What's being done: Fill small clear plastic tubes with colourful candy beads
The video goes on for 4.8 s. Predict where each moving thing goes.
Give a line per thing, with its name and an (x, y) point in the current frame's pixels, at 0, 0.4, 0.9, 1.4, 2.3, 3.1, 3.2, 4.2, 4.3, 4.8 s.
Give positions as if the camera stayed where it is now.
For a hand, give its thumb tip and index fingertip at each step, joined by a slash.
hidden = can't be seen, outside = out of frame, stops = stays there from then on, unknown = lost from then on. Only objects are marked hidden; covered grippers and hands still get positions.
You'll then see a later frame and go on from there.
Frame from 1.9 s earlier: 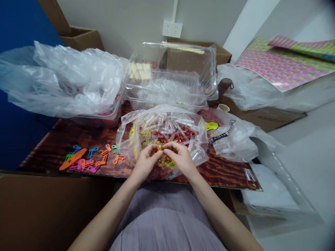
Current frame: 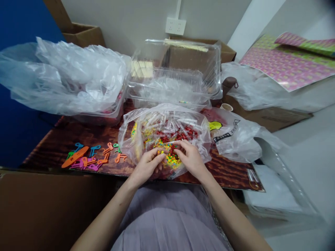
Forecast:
clear plastic tube with candy beads: (161, 153) (166, 156) (167, 158) (154, 148) (161, 154) (164, 155) (164, 155) (176, 155) (175, 139) (159, 87)
small red tube cap: hidden (168, 153) (168, 156) (152, 145) (161, 150) (168, 152) (168, 152) (180, 152) (181, 136) (162, 87)
left hand: (166, 154)/(168, 155) (175, 158)/(172, 168) (176, 159)/(171, 169) (161, 148)/(162, 148) (168, 155)/(169, 158) (168, 155)/(165, 166) (168, 156)/(165, 167) (186, 156)/(180, 162) (185, 139)/(181, 144) (159, 85)/(159, 78)
right hand: (176, 150)/(172, 148) (170, 151)/(170, 150) (169, 154)/(170, 155) (176, 150)/(174, 152) (173, 145)/(174, 146) (171, 147)/(173, 149) (170, 149)/(173, 150) (185, 150)/(184, 152) (195, 147)/(190, 146) (188, 160)/(183, 160)

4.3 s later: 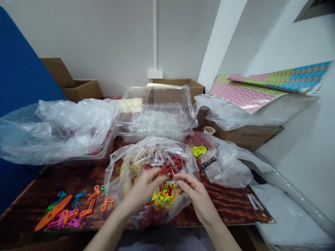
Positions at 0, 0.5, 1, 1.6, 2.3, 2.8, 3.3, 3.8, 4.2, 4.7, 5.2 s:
clear plastic tube with candy beads: (160, 174) (144, 123) (142, 133) stops
clear plastic tube with candy beads: hidden hidden hidden hidden hidden hidden (154, 188) (143, 186) (146, 185) (148, 185) (151, 185)
small red tube cap: (163, 171) (147, 123) hidden hidden hidden hidden hidden hidden hidden hidden hidden
left hand: (167, 174)/(165, 180) (143, 122)/(143, 116) (150, 185)/(150, 189) (148, 192)/(151, 189) (148, 200)/(150, 201) (156, 195)/(158, 197) (157, 192)/(160, 183) (146, 193)/(149, 182) (146, 198)/(148, 198) (152, 200)/(156, 200) (154, 191)/(154, 194)
right hand: (178, 182)/(175, 179) (175, 196)/(172, 196) (162, 187)/(159, 190) (158, 184)/(155, 181) (166, 191)/(162, 187) (168, 189)/(166, 179) (172, 193)/(170, 195) (170, 192)/(168, 194) (173, 195)/(170, 198) (164, 193)/(161, 196) (163, 187)/(162, 186)

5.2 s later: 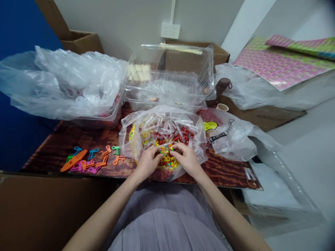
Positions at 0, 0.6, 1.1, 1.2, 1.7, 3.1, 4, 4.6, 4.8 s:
clear plastic tube with candy beads: (160, 149) (157, 147) (160, 150) (160, 150) (163, 153) (160, 158) (153, 158) stops
left hand: (162, 154)/(162, 157) (158, 154)/(160, 151) (151, 160)/(152, 162) (155, 159)/(156, 160) (164, 156)/(166, 155) (162, 157)/(165, 151) (155, 155)/(156, 150) stops
right hand: (171, 152)/(170, 151) (174, 160)/(171, 161) (166, 156)/(163, 155) (167, 155)/(165, 154) (174, 152)/(173, 151) (167, 156)/(165, 153) (165, 159)/(162, 160) (161, 154)/(160, 151) (161, 155)/(161, 151)

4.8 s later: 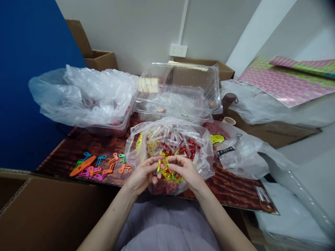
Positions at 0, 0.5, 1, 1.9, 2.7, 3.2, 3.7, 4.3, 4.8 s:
clear plastic tube with candy beads: (159, 167) (164, 168) (165, 164) (165, 162) (166, 164) (167, 165) (166, 161) (164, 157) (161, 160)
left hand: (160, 165)/(163, 159) (167, 167)/(167, 158) (168, 165)/(166, 160) (168, 163)/(168, 160) (170, 164)/(171, 163) (171, 165)/(172, 164) (170, 162)/(170, 160) (166, 157)/(165, 155) (165, 161)/(164, 161)
right hand: (168, 166)/(167, 162) (170, 167)/(169, 163) (172, 165)/(173, 161) (172, 164)/(170, 163) (176, 167)/(175, 168) (178, 168)/(176, 169) (176, 164)/(176, 163) (171, 163)/(168, 164) (173, 170)/(168, 172)

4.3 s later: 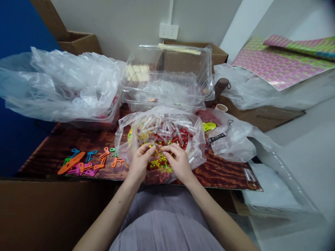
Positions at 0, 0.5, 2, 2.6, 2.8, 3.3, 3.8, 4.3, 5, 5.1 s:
clear plastic tube with candy beads: (155, 148) (153, 152) (166, 153) (166, 155) (165, 156) (162, 154) (152, 152) (157, 157) (162, 158) (163, 160)
small red tube cap: hidden hidden (168, 150) (168, 153) (168, 153) (159, 150) (151, 147) (157, 153) (164, 156) (164, 158)
left hand: (157, 148)/(156, 146) (156, 152)/(156, 151) (169, 154)/(167, 164) (167, 156)/(165, 166) (167, 156)/(165, 166) (164, 156)/(164, 163) (155, 152)/(153, 153) (161, 158)/(158, 159) (167, 160)/(165, 164) (169, 161)/(166, 165)
right hand: (163, 154)/(160, 154) (165, 160)/(161, 162) (169, 148)/(168, 151) (169, 149)/(169, 149) (169, 149)/(170, 151) (163, 152)/(165, 153) (172, 163)/(170, 164) (172, 154)/(170, 152) (168, 160)/(169, 161) (168, 161)/(170, 162)

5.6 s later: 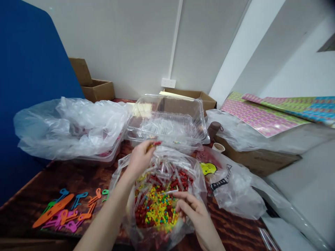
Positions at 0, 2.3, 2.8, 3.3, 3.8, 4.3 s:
clear plastic tube with candy beads: (152, 146) (156, 137) stops
left hand: (155, 148)/(159, 146) (150, 207)/(155, 200) (152, 210)/(150, 210) (153, 211)/(153, 212) (151, 213)/(153, 213) (153, 208)/(153, 209)
right hand: (178, 200)/(172, 196) (164, 202)/(161, 204) (163, 195)/(161, 192) (197, 204)/(194, 195) (169, 220)/(166, 219) (172, 220)/(169, 217)

